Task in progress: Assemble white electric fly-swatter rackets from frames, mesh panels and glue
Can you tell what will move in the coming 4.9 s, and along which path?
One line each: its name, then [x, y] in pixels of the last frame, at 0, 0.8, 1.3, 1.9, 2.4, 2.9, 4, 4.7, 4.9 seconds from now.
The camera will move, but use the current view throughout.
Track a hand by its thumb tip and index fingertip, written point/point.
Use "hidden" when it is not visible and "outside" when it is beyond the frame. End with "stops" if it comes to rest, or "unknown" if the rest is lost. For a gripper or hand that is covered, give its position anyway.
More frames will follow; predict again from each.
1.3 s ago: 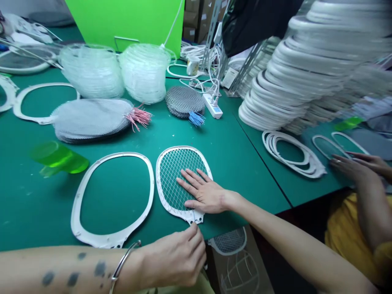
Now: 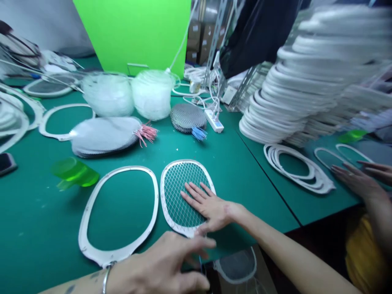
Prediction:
clear plastic ribbed spacer: hidden [145, 75] [152, 79] [196, 189] [192, 194] [191, 193] [191, 191] [190, 195] [189, 191]
right hand: [194, 237]/[181, 192] [154, 79]/[159, 76] [162, 86]/[163, 89] [207, 205]/[203, 213] [193, 209]/[193, 214] [192, 209]/[194, 214] [186, 161]/[189, 160] [194, 162]/[196, 157] [214, 205]/[210, 203]

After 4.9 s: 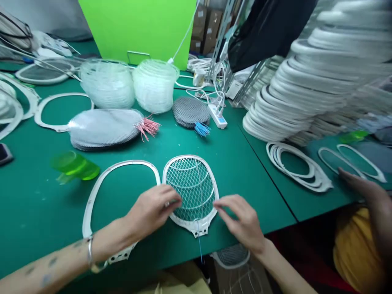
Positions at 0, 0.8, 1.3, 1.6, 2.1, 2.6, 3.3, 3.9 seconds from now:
left hand: [181, 199]/[182, 200] [182, 229]/[195, 225] [184, 232]/[196, 224] [183, 231]/[194, 224] [183, 232]/[195, 223] [183, 229]/[195, 222] [188, 240]/[200, 222] [169, 207]/[171, 173]
right hand: [218, 204]/[213, 201] [209, 236]/[202, 234] [210, 236]/[202, 235] [209, 236]/[202, 234] [209, 236]/[202, 234] [207, 231]/[205, 228] [202, 220]/[209, 217] [202, 220]/[207, 181]

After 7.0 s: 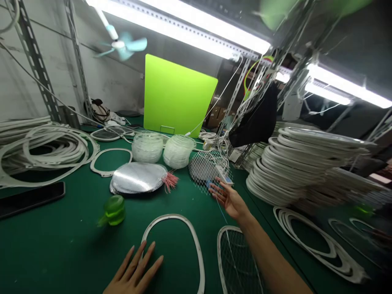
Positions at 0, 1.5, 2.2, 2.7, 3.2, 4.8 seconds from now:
wire mesh panel with blue lead: [209, 171] [175, 260] [173, 258] [171, 248] stops
right hand: [219, 183]/[216, 179] [183, 269]/[182, 269] [196, 287]/outside outside/[166, 258] outside/[165, 257] [149, 168]/[151, 169]

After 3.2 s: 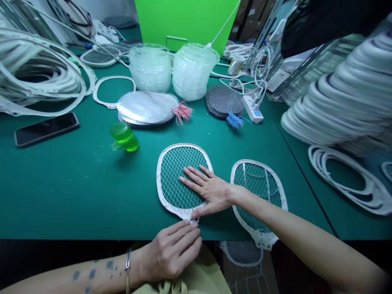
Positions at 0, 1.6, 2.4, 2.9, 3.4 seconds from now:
clear plastic ribbed spacer: hidden hidden [143, 50] [137, 46] [143, 75]
right hand: [191, 216]/[179, 178] [149, 90]/[154, 93] [149, 59]/[153, 55] [144, 59]/[146, 53] [158, 97]/[154, 98]

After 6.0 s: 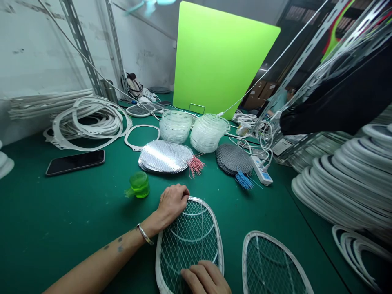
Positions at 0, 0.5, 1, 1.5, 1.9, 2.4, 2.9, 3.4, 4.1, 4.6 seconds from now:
left hand: [186, 195]/[187, 197] [185, 194]/[187, 197] [186, 195]/[186, 197] [186, 195]/[186, 197] [184, 196]/[184, 198] [187, 196]/[185, 195] [190, 198]/[187, 195] [183, 244]/[181, 240] outside outside

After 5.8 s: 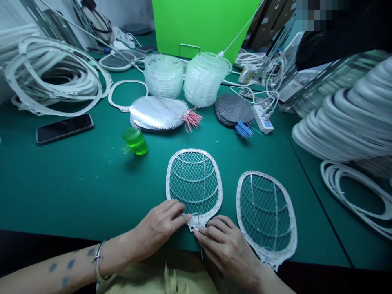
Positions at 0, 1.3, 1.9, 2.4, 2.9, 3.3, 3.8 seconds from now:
white racket frame with wire mesh: [266, 216] [266, 216] [266, 216] [269, 217] [215, 198] [205, 187] [205, 186]
clear plastic ribbed spacer: [266, 213] [266, 213] [266, 213] [268, 214] [214, 195] [205, 184] [204, 183]
left hand: [179, 218]/[191, 216] [182, 193]/[183, 165] [187, 188]/[194, 164] [255, 203]/[253, 197] [206, 179]/[201, 175] [186, 167]/[187, 167] [184, 172]/[181, 168]
right hand: [203, 240]/[193, 235] [200, 214]/[210, 177] [239, 204]/[250, 179] [305, 228]/[301, 223] [229, 205]/[234, 185] [234, 188]/[232, 180] [232, 189]/[231, 183]

